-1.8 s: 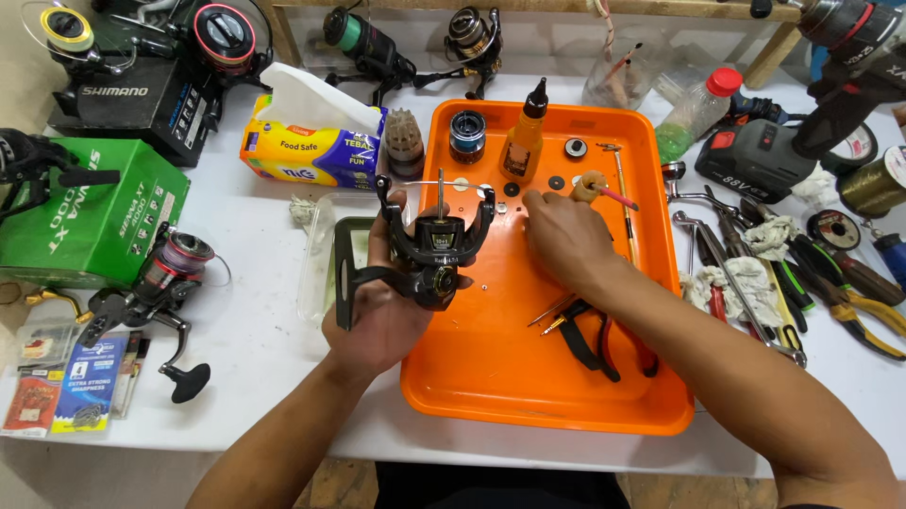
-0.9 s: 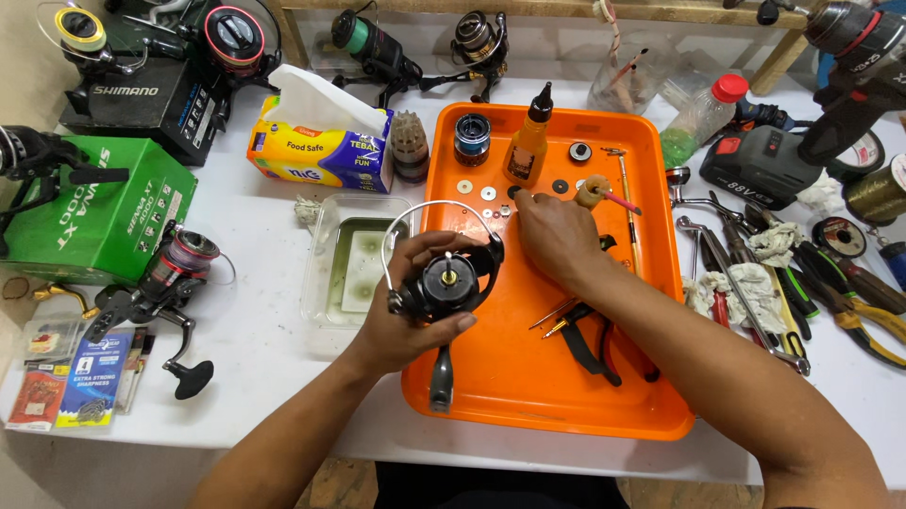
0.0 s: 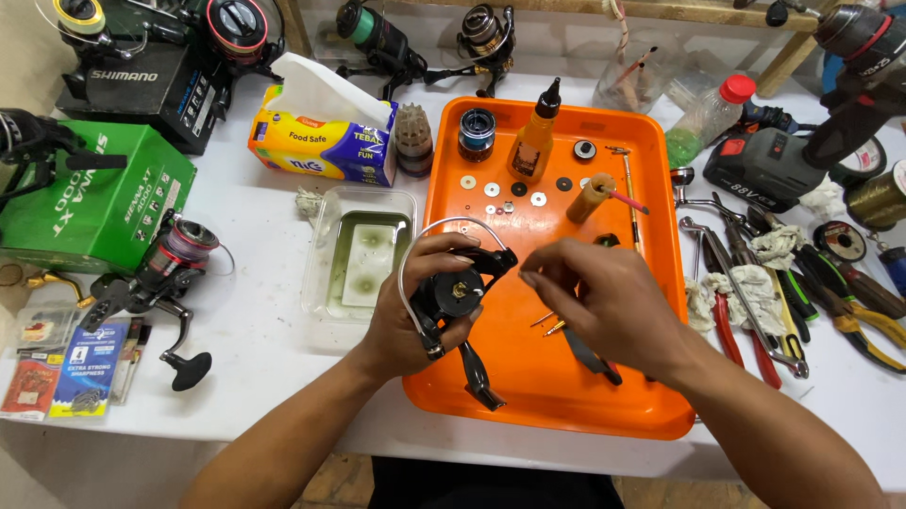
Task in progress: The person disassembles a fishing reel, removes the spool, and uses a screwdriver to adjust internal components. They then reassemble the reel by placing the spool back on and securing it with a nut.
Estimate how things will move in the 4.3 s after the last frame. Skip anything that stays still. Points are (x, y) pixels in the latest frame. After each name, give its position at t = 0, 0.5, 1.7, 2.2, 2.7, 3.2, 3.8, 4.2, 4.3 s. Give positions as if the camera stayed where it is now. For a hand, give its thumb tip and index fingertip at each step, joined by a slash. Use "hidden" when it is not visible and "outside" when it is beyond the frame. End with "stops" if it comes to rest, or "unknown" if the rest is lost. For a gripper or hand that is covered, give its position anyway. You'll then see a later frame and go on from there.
black spinning reel body with wire bail: (453, 297) (457, 288) (401, 258) (395, 261) (418, 269) (460, 309) (471, 328) stops
tiny silver screw: (521, 273) (490, 280) hidden hidden hidden (532, 281) (521, 337) (502, 324) (505, 327)
left hand: (481, 306)/(467, 260) (482, 299)/(471, 256) (367, 222)/(415, 215) (363, 223)/(403, 212) (420, 258)/(423, 223) (488, 338)/(470, 281) (494, 349)/(480, 297) (494, 336)/(479, 294) (494, 336)/(482, 297)
right hand: (539, 280)/(531, 268) (502, 276)/(494, 275) (496, 291)/(500, 283) (499, 262)/(492, 259) (526, 270)/(525, 263) (541, 281)/(537, 274) (534, 341)/(528, 336) (524, 331)/(520, 329) (525, 332)/(524, 336)

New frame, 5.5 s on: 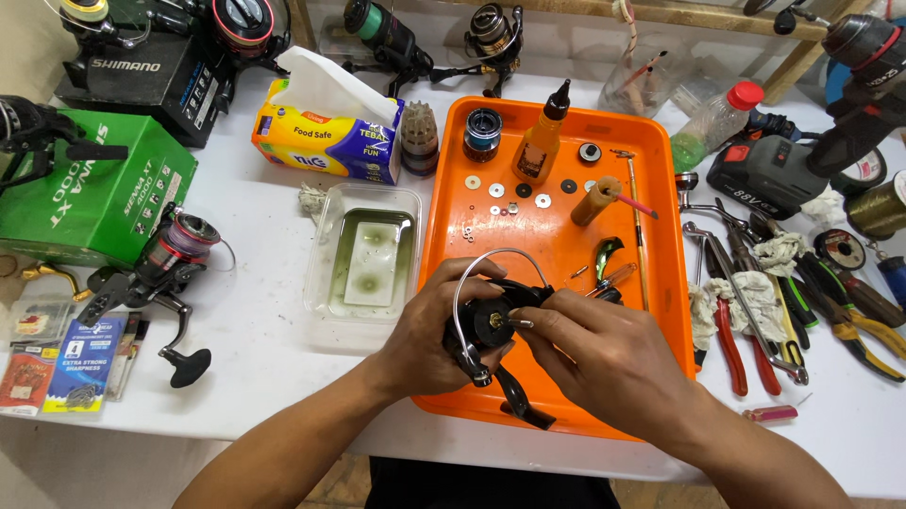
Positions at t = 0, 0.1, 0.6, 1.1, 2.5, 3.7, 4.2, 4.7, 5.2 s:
black spinning reel body with wire bail: (488, 325) (489, 325) (471, 299) (480, 310) (479, 310) (487, 318) stops
black and orange screwdriver: (606, 293) (606, 293) (587, 310) (604, 308) (550, 322) (561, 314) stops
left hand: (511, 341)/(495, 290) (511, 342)/(496, 289) (492, 316)/(485, 265) (499, 329)/(500, 282) (499, 311)/(495, 276) (503, 324)/(503, 283) (504, 326)/(500, 281) stops
right hand: (524, 326)/(517, 316) (528, 322)/(520, 315) (595, 305)/(585, 276) (611, 321)/(618, 313) (551, 341)/(519, 284) (545, 324)/(554, 324) (554, 322)/(513, 311) (539, 327)/(525, 307) (540, 326)/(531, 308)

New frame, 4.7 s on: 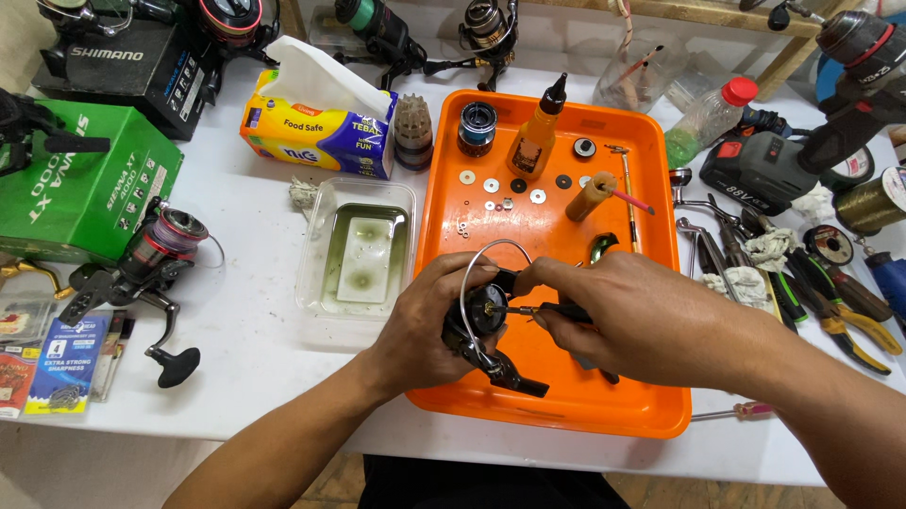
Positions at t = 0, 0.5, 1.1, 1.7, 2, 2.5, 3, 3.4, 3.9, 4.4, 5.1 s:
black spinning reel body with wire bail: (481, 314) (481, 314) (482, 317) (480, 316) (480, 316) (478, 320) (476, 323) (470, 325) stops
left hand: (495, 325)/(489, 273) (496, 328)/(491, 275) (497, 325)/(499, 285) (499, 323)/(500, 290) (498, 323)/(502, 291) (497, 324)/(499, 301) (500, 333)/(498, 309) (494, 334)/(495, 308) (489, 327)/(493, 305) (483, 320)/(485, 300) (484, 323)/(487, 307)
right hand: (535, 322)/(521, 302) (536, 322)/(526, 304) (536, 325)/(548, 315) (529, 319)/(552, 322) (537, 322)/(553, 313) (536, 328)/(550, 318) (554, 342)/(583, 302) (557, 333)/(592, 295) (551, 334)/(585, 309) (538, 347)/(599, 319) (541, 318)/(599, 304)

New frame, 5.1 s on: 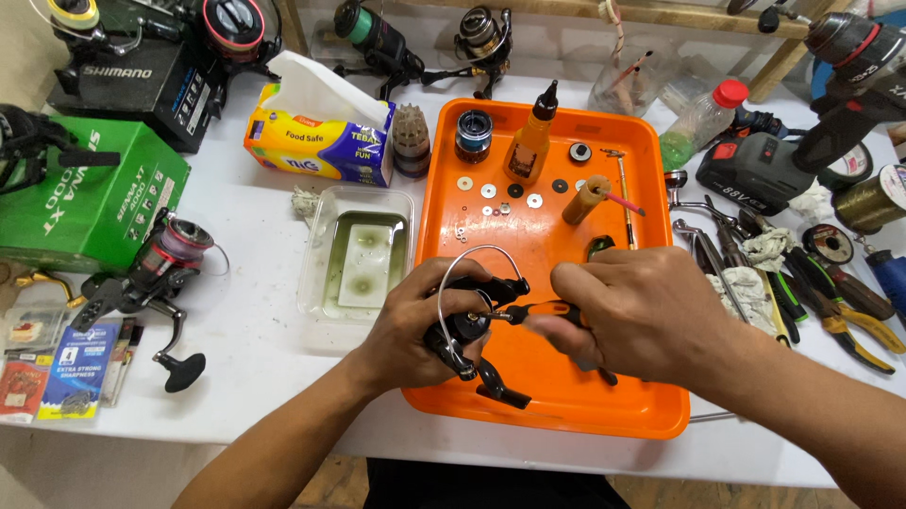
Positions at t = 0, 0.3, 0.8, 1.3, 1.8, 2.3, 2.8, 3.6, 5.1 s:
black spinning reel body with wire bail: (463, 322) (458, 317) (458, 319) (454, 316) (463, 315) (465, 319) (457, 309) (461, 304) (448, 263)
black and orange screwdriver: (544, 311) (539, 315) (528, 313) (535, 314) (544, 312) (544, 316) (542, 311) (544, 291) (518, 338)
left hand: (482, 325)/(484, 309) (479, 322)/(480, 302) (476, 323)/(479, 306) (477, 323)/(476, 302) (479, 319)/(481, 303) (482, 322)/(484, 307) (475, 317)/(477, 294) (481, 312)/(478, 277) (425, 252)/(435, 216)
right hand: (536, 319)/(593, 305) (537, 327)/(584, 306) (540, 302)/(586, 305) (532, 336)/(583, 298) (540, 300)/(584, 322) (555, 291)/(581, 314) (533, 318)/(580, 303) (550, 268)/(593, 276) (547, 300)/(523, 287)

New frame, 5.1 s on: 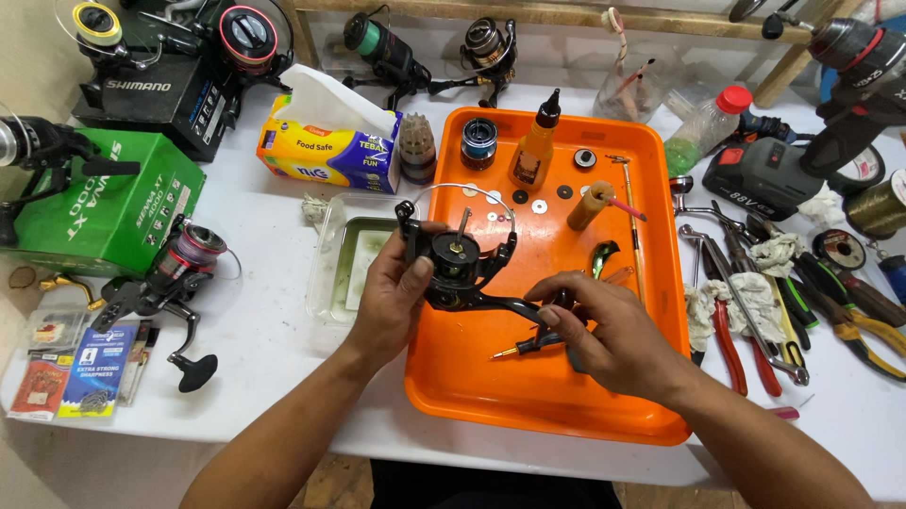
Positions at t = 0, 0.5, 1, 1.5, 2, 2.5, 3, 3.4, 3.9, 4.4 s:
black spinning reel body with wire bail: (453, 269) (383, 252) (412, 279) (425, 289) (432, 299) (448, 295) (452, 292) (455, 293) (455, 299) (460, 313)
small metal bearing: (508, 215) (508, 215) hidden hidden hidden (493, 233) (483, 247) (493, 253) (493, 263) (493, 282)
left hand: (429, 257)/(440, 222) (335, 222)/(376, 206) (362, 237)/(410, 232) (380, 246)/(433, 245) (391, 254)/(444, 250) (443, 269)/(457, 254) (450, 267)/(454, 253) (458, 285)/(448, 268) (462, 295)/(447, 274) (463, 297)/(466, 280)
right hand: (551, 305)/(526, 292) (533, 237)/(529, 225) (521, 236)/(508, 212) (502, 220)/(497, 207) (499, 220)/(498, 220) (507, 236)/(501, 226) (497, 257)/(494, 256) (495, 263)/(492, 262) (498, 272)/(496, 275) (503, 291)/(494, 289)

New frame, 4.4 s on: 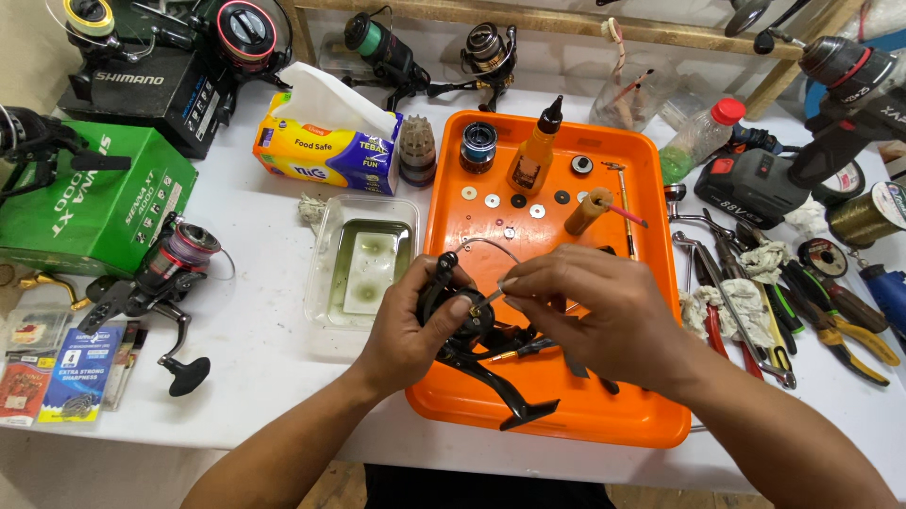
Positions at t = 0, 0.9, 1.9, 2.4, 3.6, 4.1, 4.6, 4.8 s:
black spinning reel body with wire bail: (464, 317) (459, 275) (470, 287) (478, 299) (488, 325) (471, 306) (449, 286) (444, 282)
pink-handled grease brush: (626, 215) (626, 215) (680, 188) (581, 320) (625, 277) (641, 181) (633, 190) (633, 190)
left hand: (468, 300)/(470, 283) (471, 301)/(456, 241) (488, 318)/(472, 258) (497, 336)/(479, 268) (494, 362)/(487, 282) (477, 341)/(467, 257) (454, 312)/(442, 240) (447, 306)/(430, 235)
right hand: (511, 294)/(502, 292) (612, 241)/(642, 190) (707, 181)/(695, 179) (620, 343)/(602, 324) (678, 269)/(653, 268) (654, 174)/(646, 172) (632, 202)/(634, 200) (533, 242)/(530, 228)

